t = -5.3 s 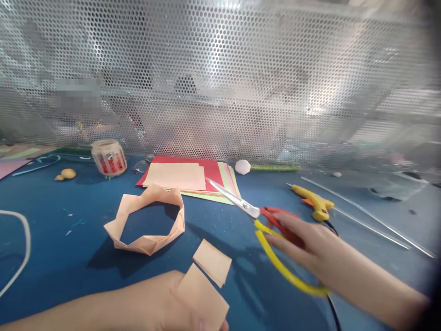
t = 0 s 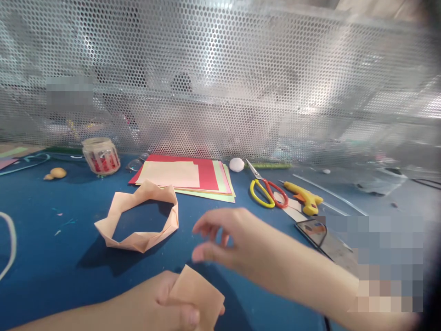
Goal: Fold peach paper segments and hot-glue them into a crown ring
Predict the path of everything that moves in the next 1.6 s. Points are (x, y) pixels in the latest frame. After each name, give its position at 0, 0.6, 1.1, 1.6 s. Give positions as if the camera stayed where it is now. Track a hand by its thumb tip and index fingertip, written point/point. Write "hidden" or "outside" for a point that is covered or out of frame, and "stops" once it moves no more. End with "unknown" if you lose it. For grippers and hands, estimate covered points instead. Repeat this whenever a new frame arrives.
stack of peach paper rectangles: (197, 298) (197, 280) (187, 238) (196, 264)
single peach paper rectangle: hidden (203, 269) (209, 191) (225, 201)
left hand: (211, 320)/(218, 310) (199, 305)/(196, 290) (169, 251)/(179, 242) (170, 273)/(187, 255)
right hand: (199, 243)/(198, 235) (220, 230)/(217, 240) (240, 184)/(245, 187) (255, 197)/(261, 202)

